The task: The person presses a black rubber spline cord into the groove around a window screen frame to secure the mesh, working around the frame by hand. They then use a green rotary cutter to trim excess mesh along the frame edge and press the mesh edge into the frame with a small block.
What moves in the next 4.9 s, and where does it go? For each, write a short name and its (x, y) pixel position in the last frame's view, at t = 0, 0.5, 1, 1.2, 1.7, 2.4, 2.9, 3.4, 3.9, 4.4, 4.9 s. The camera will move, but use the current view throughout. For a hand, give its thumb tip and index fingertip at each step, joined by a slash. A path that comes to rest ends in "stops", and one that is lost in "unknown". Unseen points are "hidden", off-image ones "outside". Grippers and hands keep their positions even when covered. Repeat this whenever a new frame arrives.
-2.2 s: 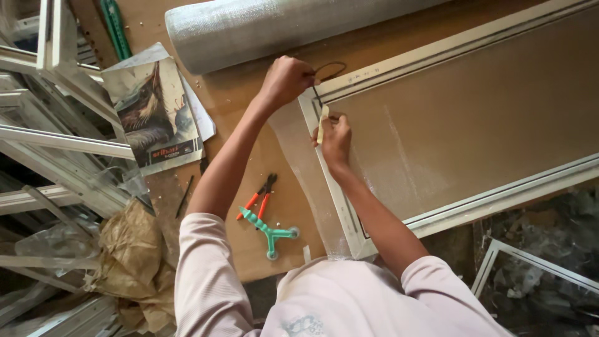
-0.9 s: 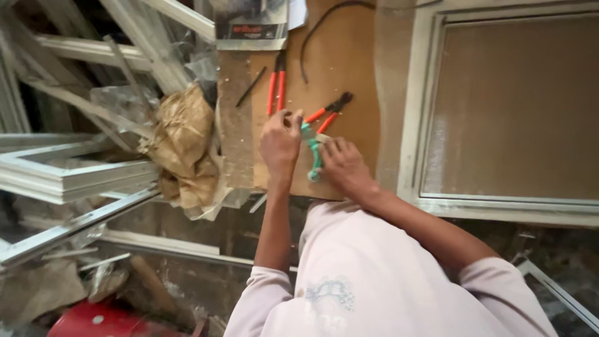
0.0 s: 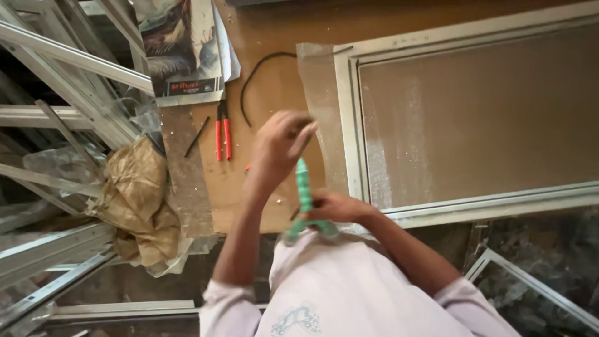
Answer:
green Y-shaped spline roller: (304, 201) (346, 186) (422, 97) (398, 68) (386, 54) (386, 50) (372, 66) (386, 56) (395, 50) (386, 63) (412, 48)
left hand: (310, 128)/(306, 120) (354, 81)/(355, 65) (357, 85)/(358, 70) (358, 87)/(358, 74) (359, 94)/(358, 90) (359, 94)/(358, 92) (357, 104)/(358, 86) (360, 93)/(356, 82) (360, 100)/(355, 83) (352, 113)/(326, 86) (351, 114)/(328, 88)
right hand: (304, 221)/(301, 218) (339, 199)/(330, 201) (390, 111)/(389, 99) (382, 72)/(384, 60) (376, 65)/(372, 56) (375, 67)/(372, 56) (376, 73)/(382, 63) (373, 68)/(377, 56) (372, 68)/(377, 59) (367, 71)/(376, 61) (379, 63)/(385, 59)

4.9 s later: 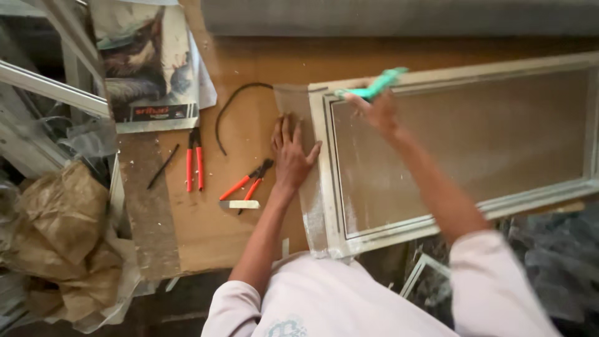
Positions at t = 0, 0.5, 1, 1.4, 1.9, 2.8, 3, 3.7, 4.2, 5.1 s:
green Y-shaped spline roller: (373, 89) (363, 115) (357, 98) (359, 102) (351, 113) (363, 101) (356, 104) (252, 193) (249, 191) (218, 177)
left hand: (320, 143)/(299, 118) (334, 179)/(328, 148) (336, 185)/(335, 155) (338, 187)/(336, 153) (337, 187)/(335, 153) (337, 186)/(334, 158) (337, 184)/(336, 150) (248, 209)/(249, 198) (245, 210)/(221, 192) (220, 200)/(198, 192)
right hand: (346, 99)/(351, 96) (340, 119)/(342, 125) (337, 111)/(346, 122) (346, 108)/(346, 101) (342, 109)/(349, 104) (341, 108)/(346, 100) (342, 100)/(348, 93) (275, 213)/(275, 193) (360, 251)/(374, 223) (358, 191)/(374, 166)

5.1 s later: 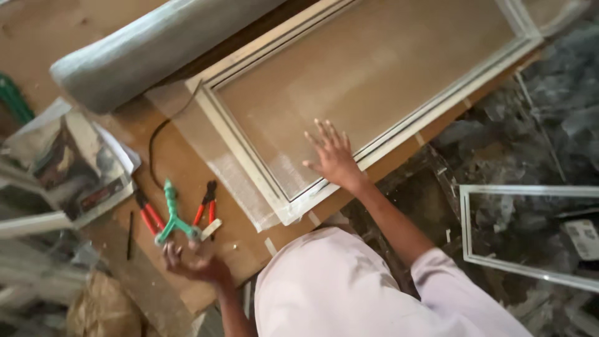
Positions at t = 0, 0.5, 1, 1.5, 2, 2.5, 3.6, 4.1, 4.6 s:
small knife with cream taped handle: (210, 229) (210, 229) (210, 229) (210, 229) (232, 228) (296, 215) (375, 163) (340, 197) (319, 192)
left hand: (191, 237)/(168, 240) (194, 232)/(168, 238) (224, 227)/(216, 219) (223, 234)/(203, 227) (233, 229)/(230, 224) (300, 216)/(292, 219) (287, 220)/(284, 225) (286, 216)/(286, 218) (258, 222)/(260, 222)
right hand: (302, 164)/(305, 134) (323, 135)/(331, 103) (272, 203)/(269, 186) (275, 243)/(273, 239) (270, 238)/(262, 224) (318, 213)/(310, 197) (378, 153)/(373, 156) (338, 192)/(328, 190) (331, 195)/(321, 190)

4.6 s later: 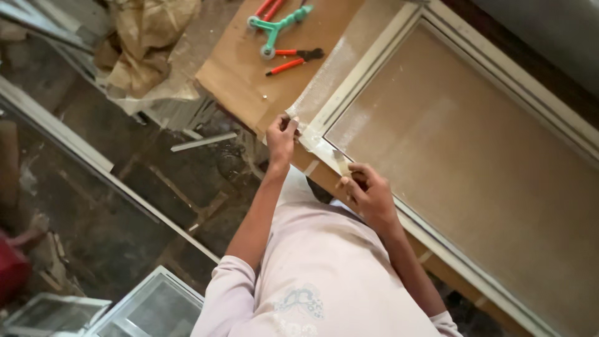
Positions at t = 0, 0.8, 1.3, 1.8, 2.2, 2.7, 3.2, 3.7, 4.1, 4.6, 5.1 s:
small knife with cream taped handle: (343, 166) (332, 138) (352, 119) (362, 100) (350, 77) (341, 78) (343, 75) (345, 71) (344, 74) (339, 82) (339, 82)
left hand: (296, 119)/(296, 121) (305, 111)/(303, 115) (287, 135)/(284, 140) (353, 45)/(351, 46) (353, 43)/(345, 54) (355, 50)/(346, 58) (357, 50)/(352, 58) (356, 51)/(351, 58) (354, 49)/(345, 58) (356, 47)/(347, 55) (356, 59)/(348, 62)
right hand: (345, 179)/(346, 168) (335, 146)/(336, 139) (349, 134)/(352, 126) (356, 112)/(366, 102) (344, 85)/(359, 72) (332, 87)/(348, 73) (341, 81)/(341, 90) (343, 75)/(349, 68) (343, 76)/(347, 70) (336, 83)/(341, 79) (341, 83)/(343, 78)

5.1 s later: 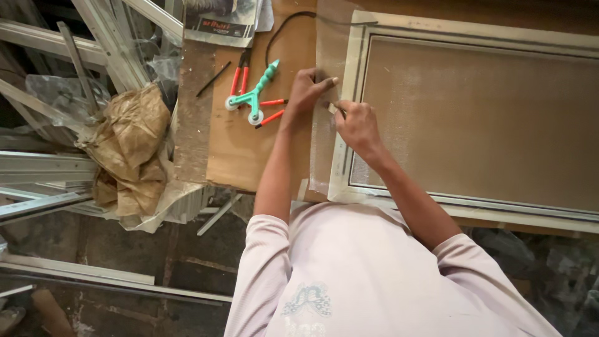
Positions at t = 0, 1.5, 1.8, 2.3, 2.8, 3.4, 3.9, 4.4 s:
small knife with cream taped handle: (333, 110) (328, 183) (327, 187) (328, 192) (319, 220) (373, 178) (352, 166) (354, 135)
translucent strip of screen mesh: hidden hidden hidden hidden (307, 105) (331, 102) (320, 75) (320, 75)
left hand: (336, 80)/(329, 86) (338, 76)/(325, 86) (334, 78)/(328, 85) (332, 79)/(324, 86) (328, 76)/(324, 79) (321, 87)/(325, 81) (315, 149)/(318, 148) (300, 146)/(302, 145)
right hand: (336, 109)/(334, 103) (332, 183)/(330, 178) (331, 185)/(329, 181) (333, 193)/(331, 188) (332, 221)/(326, 215) (384, 185)/(378, 173) (363, 173)/(358, 162) (362, 144)/(360, 137)

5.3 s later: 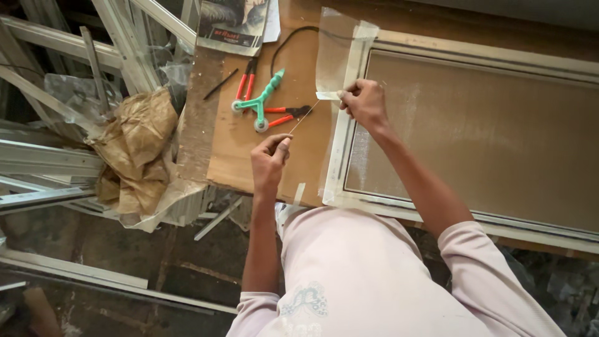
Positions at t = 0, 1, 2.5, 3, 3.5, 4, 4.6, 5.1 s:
small knife with cream taped handle: (344, 96) (371, 87) (307, 193) (376, 162) (375, 147) (359, 128) (353, 106) (352, 105)
translucent strip of screen mesh: (337, 92) (376, 65) (321, 58) (321, 58) (315, 139) (303, 80) (311, 117) (342, 81)
right hand: (341, 92)/(343, 96) (371, 76)/(372, 79) (307, 208)/(290, 190) (375, 170)/(380, 171) (382, 153)/(377, 146) (365, 135)/(363, 128) (352, 111)/(354, 100) (351, 111)/(353, 99)

